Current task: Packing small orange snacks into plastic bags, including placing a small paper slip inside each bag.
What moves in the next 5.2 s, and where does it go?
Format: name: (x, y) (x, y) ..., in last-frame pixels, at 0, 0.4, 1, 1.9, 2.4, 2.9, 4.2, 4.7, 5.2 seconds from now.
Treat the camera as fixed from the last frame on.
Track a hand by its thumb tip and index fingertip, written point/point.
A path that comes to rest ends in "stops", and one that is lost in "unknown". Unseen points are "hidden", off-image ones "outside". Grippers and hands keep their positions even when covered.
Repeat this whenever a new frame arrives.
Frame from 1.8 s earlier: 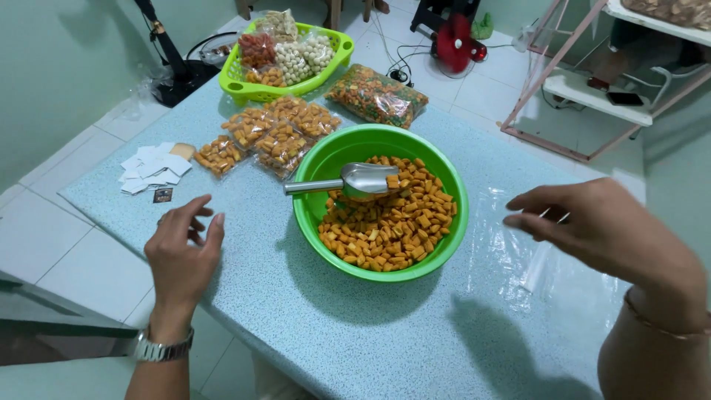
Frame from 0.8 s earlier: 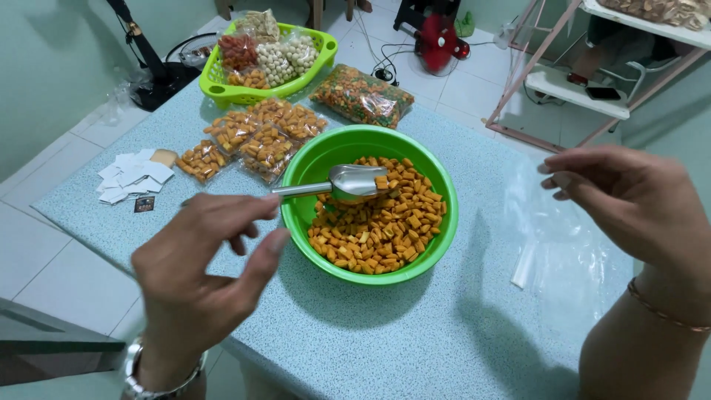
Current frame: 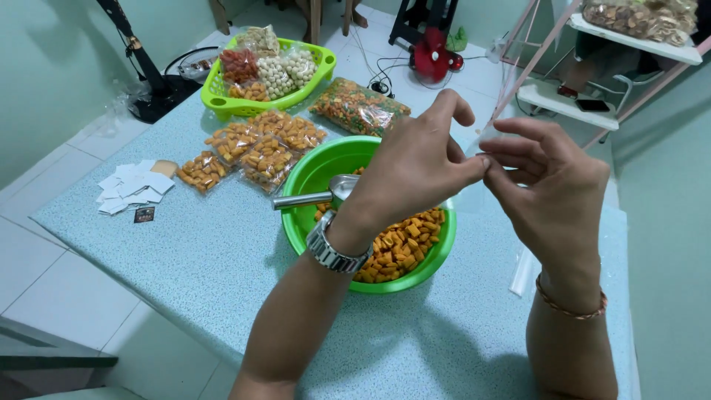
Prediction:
clear plastic bag: (489, 144) (471, 159) (471, 176) (426, 154) (431, 155) (440, 176) (458, 271) (465, 279) (510, 298)
left hand: (489, 164)/(469, 128) (441, 154)/(449, 123) (479, 154)/(482, 119) (418, 125)/(421, 67) (421, 130)/(432, 76) (437, 171)/(450, 112) (437, 174)/(462, 173) (447, 180)/(465, 153) (455, 274)/(491, 276)
right hand: (480, 162)/(496, 127) (470, 161)/(489, 128) (545, 261)/(660, 132) outside (472, 333)/(484, 349) (411, 208)/(491, 123) (464, 241)/(414, 174) (496, 200)/(466, 209) (487, 213)/(476, 205)

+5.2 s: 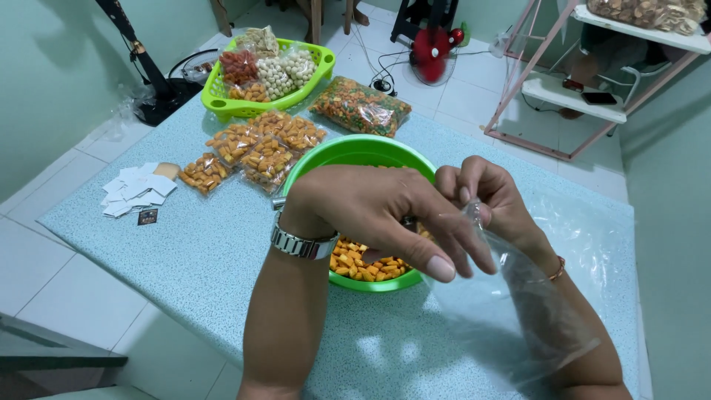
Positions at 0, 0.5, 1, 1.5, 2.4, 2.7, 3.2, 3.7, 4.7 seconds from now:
clear plastic bag: (505, 294) (461, 207) (466, 240) (426, 167) (436, 135) (415, 169) (475, 219) (445, 213) (425, 211)
left hand: (447, 271)/(485, 273) (441, 232)/(439, 241) (445, 219)/(490, 204) (375, 189)/(423, 168) (366, 166)/(411, 123) (364, 202)/(438, 196) (447, 239)/(465, 251) (422, 224)/(415, 237) (434, 174)/(440, 165)
right hand: (482, 209)/(471, 202) (479, 245)/(431, 140) (465, 260)/(403, 182) (519, 234)/(468, 128) (495, 180)/(500, 124) (529, 212)/(531, 112) (467, 251)/(430, 152) (435, 250)/(403, 157) (430, 251)/(394, 190)

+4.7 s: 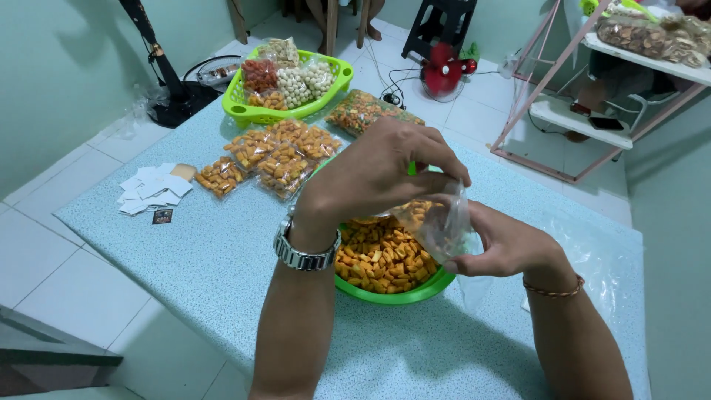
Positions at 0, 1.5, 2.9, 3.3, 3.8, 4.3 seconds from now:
clear plastic bag: (444, 228) (419, 154) (444, 214) (470, 198) (449, 209) (454, 214)
left hand: (457, 192)/(464, 185) (351, 117)/(356, 100) (448, 182)/(492, 117) (412, 194)/(449, 168) (438, 239)/(434, 239) (444, 231)/(455, 230)
right hand: (447, 267)/(412, 206) (499, 186)/(479, 140) (414, 238)/(490, 148) (432, 240)/(457, 139) (450, 246)/(446, 152) (446, 259)/(446, 143)

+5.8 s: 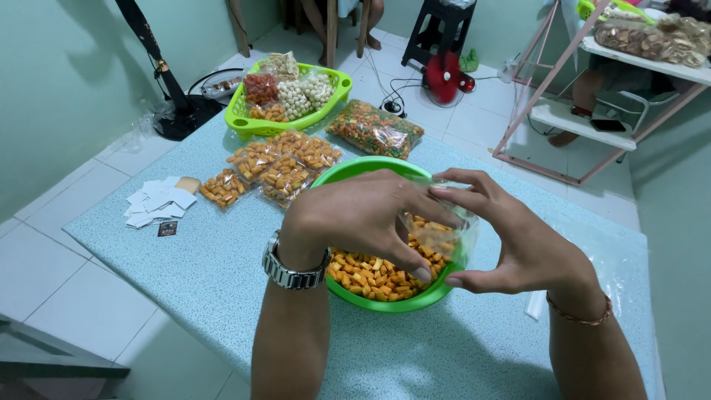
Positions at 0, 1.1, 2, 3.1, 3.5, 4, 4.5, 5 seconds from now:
clear plastic bag: (444, 228) (480, 236) (459, 207) (488, 187) (504, 180) (510, 181) (501, 186) (497, 183)
metal scoop: hidden hidden (377, 211) (345, 217) (368, 237) (415, 234) (436, 243) (427, 250)
left hand: (429, 281)/(460, 229) (444, 255)/(465, 252) (377, 246)/(350, 222) (325, 244)/(323, 217) (359, 255)/(325, 246) (416, 208)/(388, 229) (452, 217)/(413, 233) (442, 237)/(394, 258)
right hand: (450, 283)/(430, 191) (484, 283)/(447, 175) (469, 247)/(457, 159) (472, 221)/(458, 150) (493, 204)/(477, 132) (500, 207)/(478, 134) (493, 209)/(473, 140) (490, 205)/(469, 140)

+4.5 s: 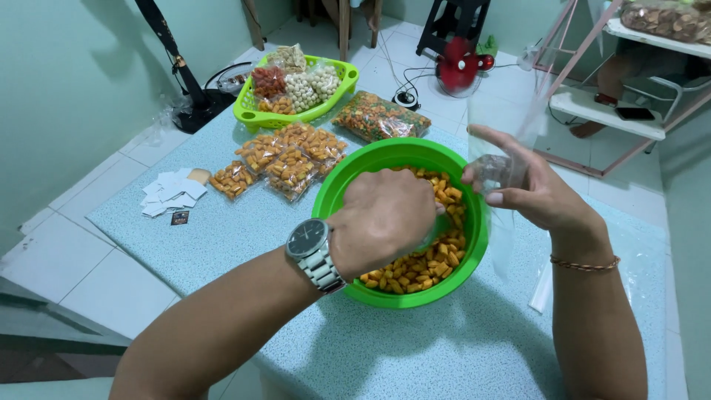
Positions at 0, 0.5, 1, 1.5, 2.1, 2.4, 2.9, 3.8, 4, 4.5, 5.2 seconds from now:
clear plastic bag: (498, 174) (494, 172) (485, 179) (477, 184) (473, 186) (462, 181) (453, 207) (440, 222) (439, 224) stops
metal scoop: (431, 231) (419, 237) (402, 233) (345, 226) (367, 201) (370, 195) (367, 196) (367, 211) (373, 210) (378, 205) (349, 196)
left hand: (445, 206)/(408, 222) (434, 225)/(387, 245) (404, 222)/(378, 234) (351, 244)/(298, 234) (374, 228)/(354, 199) (382, 223)/(358, 195) (375, 226)/(354, 188) (352, 244)/(356, 183) (361, 243)/(365, 184) (365, 240)/(371, 181) (343, 228)/(350, 172)
right hand: (488, 197)/(471, 128) (485, 193)/(468, 128) (475, 192)/(464, 134) (470, 198)/(460, 134) (466, 206)/(456, 135) (466, 209)/(453, 137) (471, 241)/(433, 179) (441, 244)/(413, 170) (431, 229)/(407, 168) (421, 216)/(398, 183) (449, 212)/(425, 176)

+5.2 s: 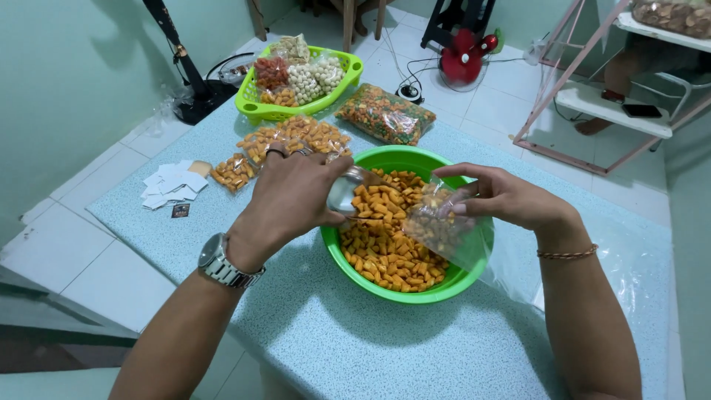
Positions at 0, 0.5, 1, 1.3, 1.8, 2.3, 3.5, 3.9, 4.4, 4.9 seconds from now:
clear plastic bag: (447, 228) (450, 226) (447, 235) (446, 238) (448, 241) (447, 241) (469, 215) (450, 214) (414, 186) (424, 232)
metal scoop: (353, 193) (355, 193) (358, 196) (362, 204) (377, 196) (383, 192) (388, 209) (333, 199) stops
left hand: (347, 226)/(354, 169) (346, 223)/(346, 164) (343, 236)/(350, 161) (346, 246)/(361, 174) (358, 230)/(378, 165) (363, 223)/(383, 157) (386, 242)/(384, 175) (455, 197)/(458, 180) (400, 131)/(402, 129) (416, 210)/(421, 208)
right hand: (454, 211)/(430, 173) (454, 211)/(431, 170) (451, 211)/(425, 174) (446, 213)/(419, 177) (438, 214)/(413, 177) (434, 218)/(408, 179) (508, 174)/(513, 126) (488, 170)/(494, 125) (452, 222)/(433, 222) (454, 177)/(386, 218)

